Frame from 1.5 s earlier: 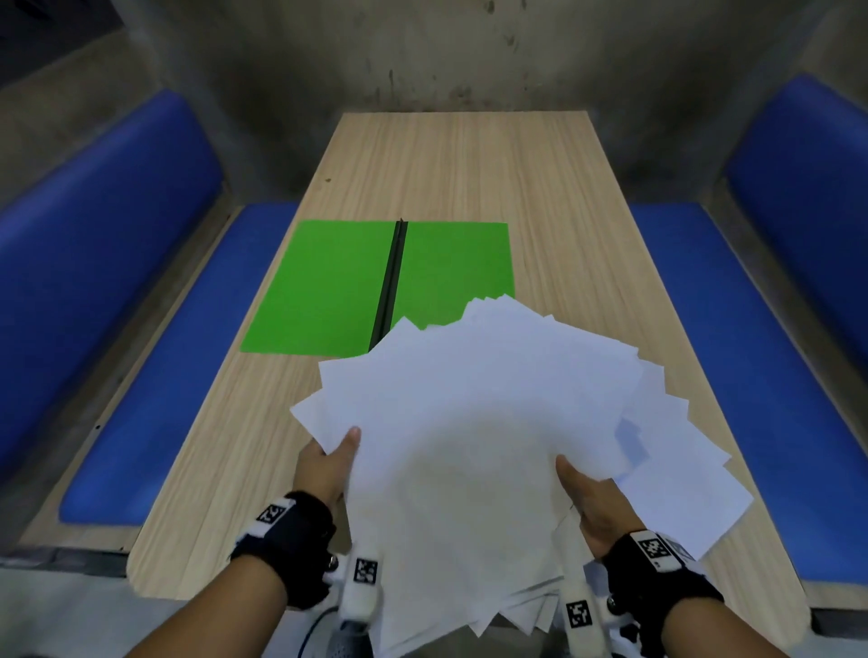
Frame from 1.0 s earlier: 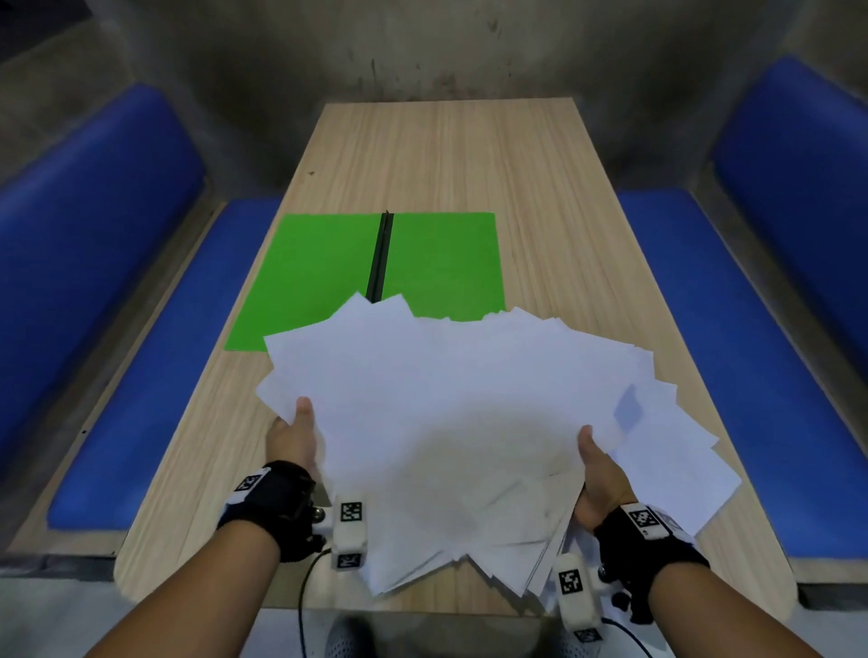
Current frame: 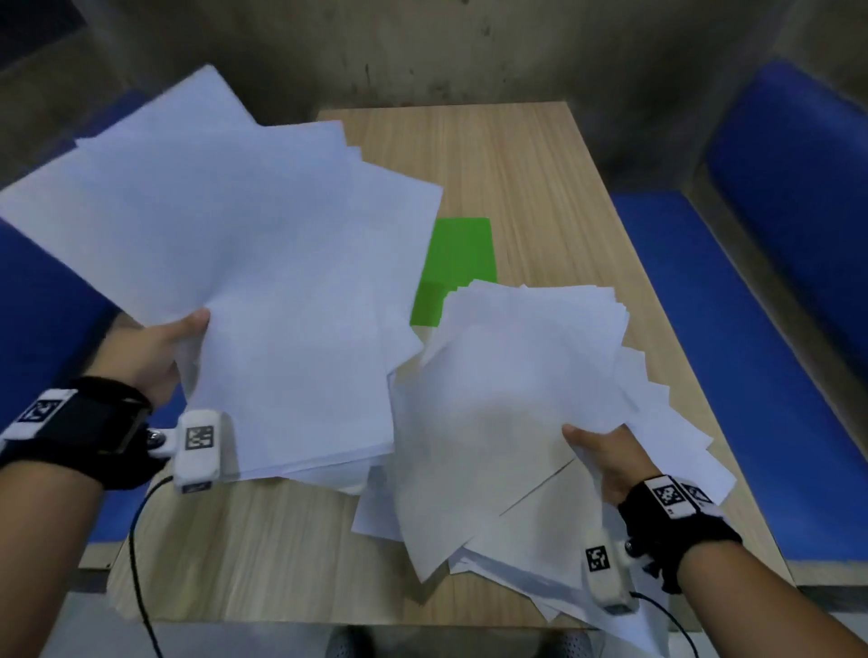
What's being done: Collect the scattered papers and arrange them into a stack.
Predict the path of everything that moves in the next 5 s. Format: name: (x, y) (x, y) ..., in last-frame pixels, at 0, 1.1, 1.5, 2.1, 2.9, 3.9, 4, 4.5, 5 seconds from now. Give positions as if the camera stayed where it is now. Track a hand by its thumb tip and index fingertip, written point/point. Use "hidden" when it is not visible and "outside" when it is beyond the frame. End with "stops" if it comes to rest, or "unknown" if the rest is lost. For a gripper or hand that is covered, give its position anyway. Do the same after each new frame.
stack of white paper sheets: (325, 326) (473, 393) (453, 294) (451, 356) (457, 330) (411, 336) (354, 355) (418, 450) (421, 453)
left hand: (209, 312)/(214, 319) (408, 379)/(396, 352) (375, 338)/(369, 312) (397, 375)/(385, 338) (375, 327)/(360, 293) (342, 362)/(350, 364) (305, 377)/(307, 377) (358, 437)/(351, 445) (355, 445)/(348, 451)
right hand: (564, 427)/(571, 392) (554, 386)/(553, 379) (538, 345)/(560, 309) (517, 348)/(544, 320) (542, 320)/(549, 304) (583, 391)/(605, 377) (626, 443)/(674, 437) (584, 483)/(630, 438) (566, 457)/(619, 438)

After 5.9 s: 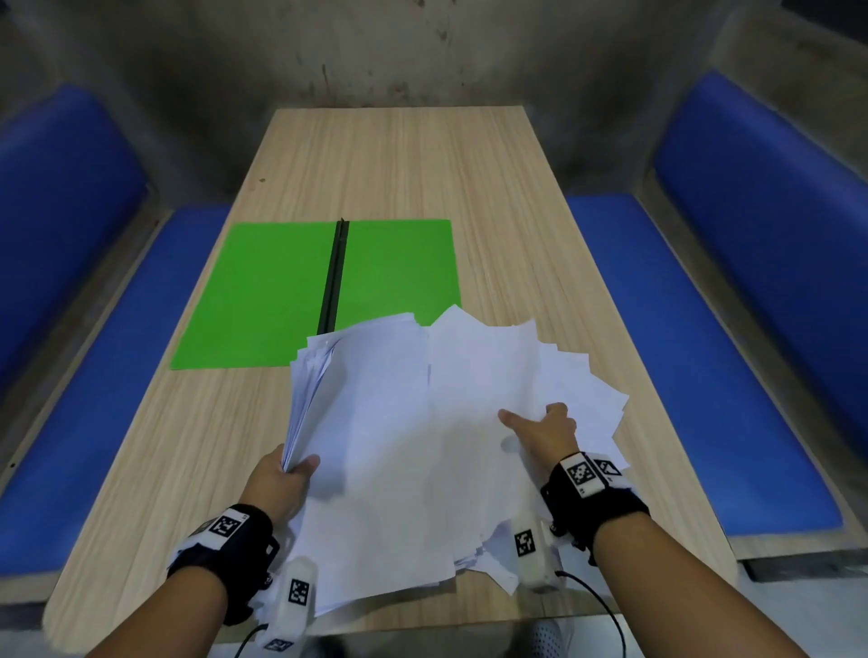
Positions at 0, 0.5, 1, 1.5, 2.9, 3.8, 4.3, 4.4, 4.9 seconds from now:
stack of white paper sheets: (400, 454) (389, 454) (245, 453) (328, 462) (369, 465) (390, 437) (429, 420) (435, 412) (463, 271)
left hand: (314, 454)/(309, 467) (313, 452)/(302, 461) (207, 468)/(196, 475) (278, 466)/(263, 464) (305, 466)/(294, 474) (333, 444)/(327, 433) (376, 417)/(377, 413) (384, 414)/(386, 399) (384, 388)/(344, 337)
right hand: (501, 414)/(549, 410) (492, 431)/(518, 430) (546, 386)/(532, 383) (494, 402)/(502, 391) (504, 403)/(523, 368) (467, 410)/(450, 417) (458, 458)/(461, 429) (460, 461)/(465, 435) (485, 388)/(504, 365)

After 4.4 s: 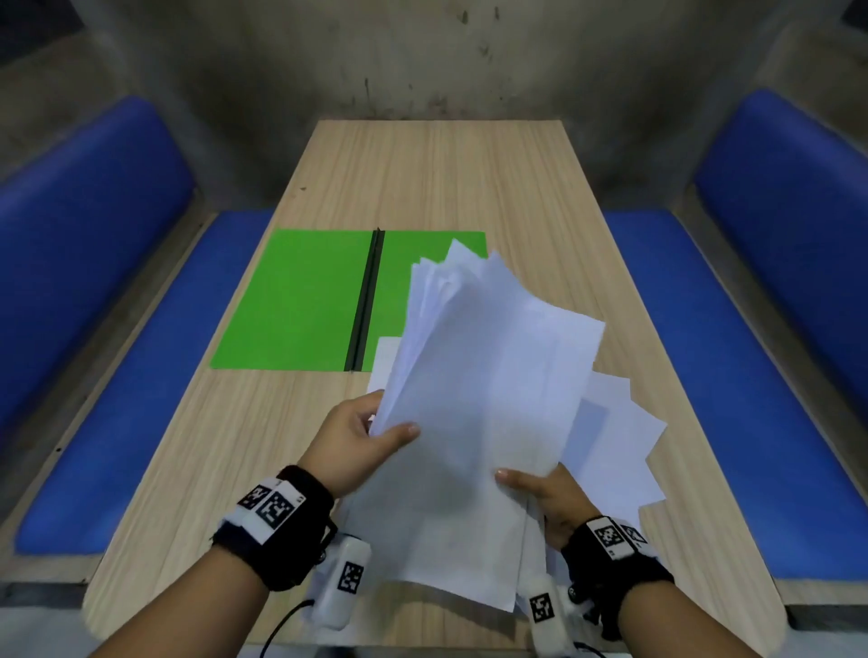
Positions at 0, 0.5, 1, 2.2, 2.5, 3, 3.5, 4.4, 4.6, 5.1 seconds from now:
stack of white paper sheets: (468, 427) (506, 287) (477, 359) (413, 454) (433, 458) (416, 462) (393, 453) (462, 487) (463, 485) (410, 401)
left hand: (419, 426)/(421, 412) (422, 401)/(384, 348) (418, 415)/(407, 383) (367, 444)/(358, 444) (373, 452)/(369, 432) (332, 460)/(331, 449) (304, 440)/(300, 427) (422, 433)/(422, 399) (424, 429)/(418, 406) (336, 361)/(327, 368)
right hand: (492, 479)/(496, 452) (522, 406)/(544, 384) (505, 427)/(526, 387) (563, 479)/(610, 438) (549, 454)/(601, 417) (623, 440)/(615, 426) (642, 430)/(630, 411) (607, 437)/(595, 426) (609, 431)/(601, 432) (622, 440)/(637, 453)

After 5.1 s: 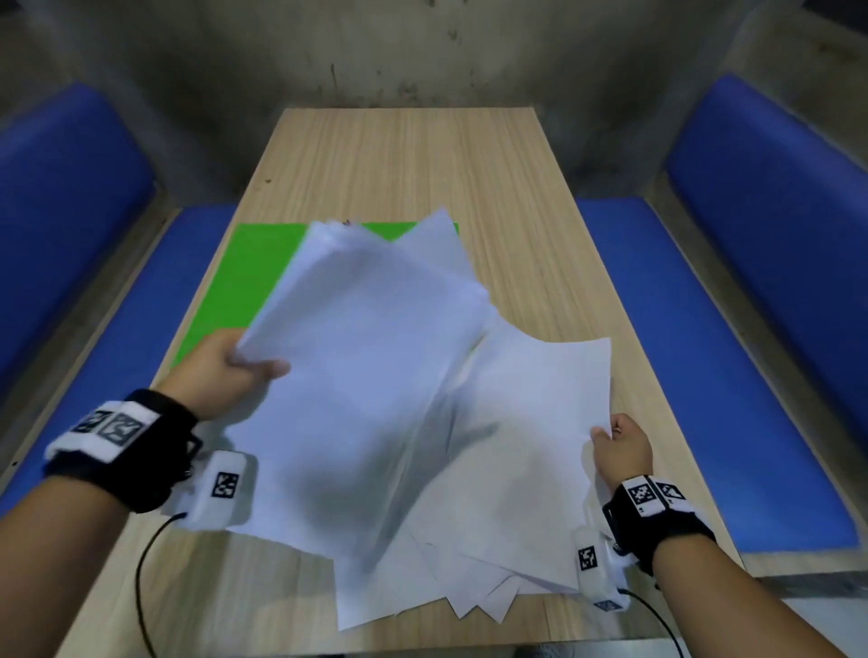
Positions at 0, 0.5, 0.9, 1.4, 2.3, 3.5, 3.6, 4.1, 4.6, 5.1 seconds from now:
stack of white paper sheets: (380, 400) (421, 425) (448, 481) (465, 476) (461, 474) (465, 461) (461, 454) (407, 456) (371, 475) (351, 481)
left hand: (298, 363)/(288, 370) (360, 445)/(348, 410) (350, 470)/(339, 472) (383, 446)/(362, 428) (387, 440)/(384, 428) (380, 432)/(384, 408) (364, 426)/(367, 400) (254, 444)/(257, 427) (254, 459)/(255, 445) (252, 461)/(250, 443)
right hand: (596, 429)/(610, 442) (565, 411)/(567, 413) (566, 469)/(587, 470) (552, 469)/(584, 466) (573, 450)/(587, 435) (541, 445)/(540, 434) (548, 444)/(547, 435) (596, 399)/(598, 393) (639, 317)/(633, 329) (735, 257)/(746, 279)

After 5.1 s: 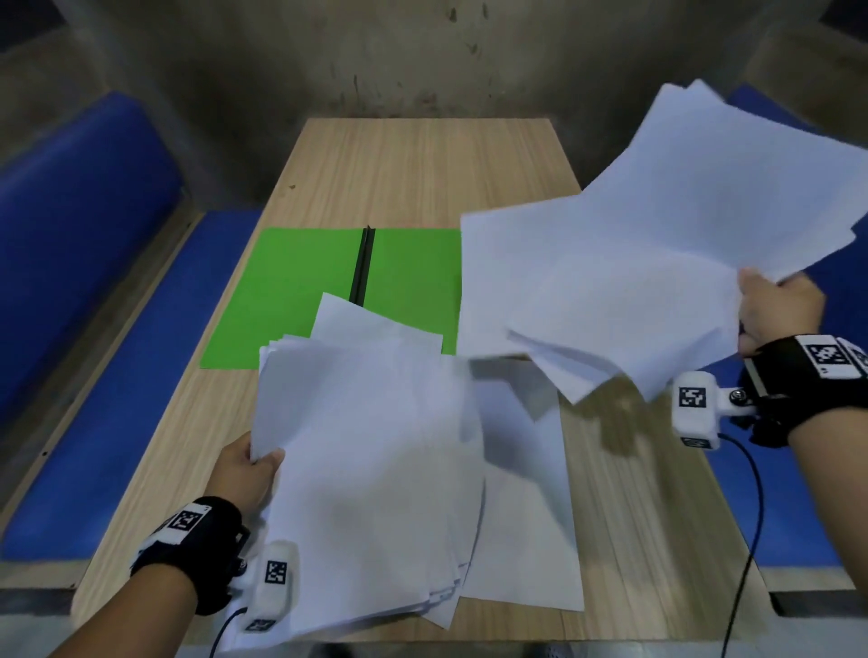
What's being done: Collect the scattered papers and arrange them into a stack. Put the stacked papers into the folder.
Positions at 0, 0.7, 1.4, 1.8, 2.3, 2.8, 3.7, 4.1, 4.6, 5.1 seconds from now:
stack of white paper sheets: (373, 475) (440, 436) (435, 476) (430, 477) (447, 440) (482, 256) (428, 398) (448, 472) (469, 474) (470, 329)
left hand: (277, 453)/(275, 436) (330, 447)/(333, 437) (366, 465)/(361, 441) (351, 455)/(349, 438) (344, 435)/(342, 416) (387, 349)/(375, 318) (364, 384)/(363, 375) (389, 454)/(382, 445) (422, 451)/(410, 439) (391, 358)/(386, 334)
right hand: (753, 265)/(763, 287) (539, 338)/(529, 332) (533, 287)/(525, 283) (680, 249)/(676, 266) (531, 392)/(540, 374) (551, 293)/(568, 267) (552, 371)/(565, 363) (512, 440)/(539, 444) (517, 468)/(514, 444) (541, 387)/(549, 347)

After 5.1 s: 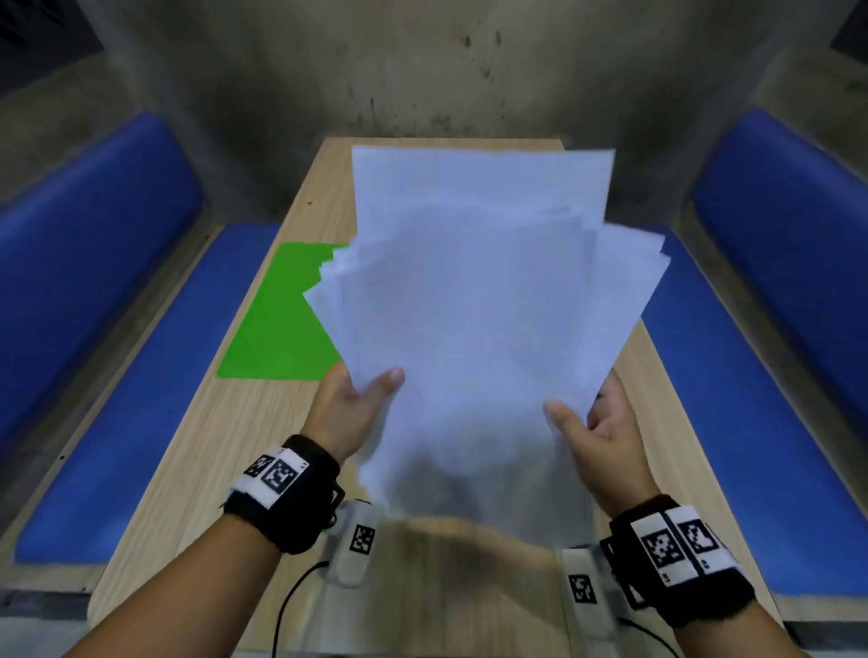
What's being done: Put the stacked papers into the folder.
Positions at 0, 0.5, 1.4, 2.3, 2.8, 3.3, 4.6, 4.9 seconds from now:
stack of white paper sheets: (481, 346) (475, 352) (465, 361) (459, 334) (470, 386) (483, 335) (472, 362) (463, 334)
left hand: (405, 372)/(400, 348) (420, 380)/(380, 333) (419, 295)/(391, 242) (372, 340)/(377, 326) (418, 388)/(371, 335) (393, 336)/(377, 302) (456, 311)/(483, 251) (393, 271)/(398, 257)
right hand: (550, 404)/(558, 365) (512, 387)/(577, 322) (538, 317)/(563, 258) (571, 316)/(605, 279) (541, 370)/(576, 325) (564, 340)/(605, 311) (534, 339)/(545, 312) (573, 354)/(645, 331)

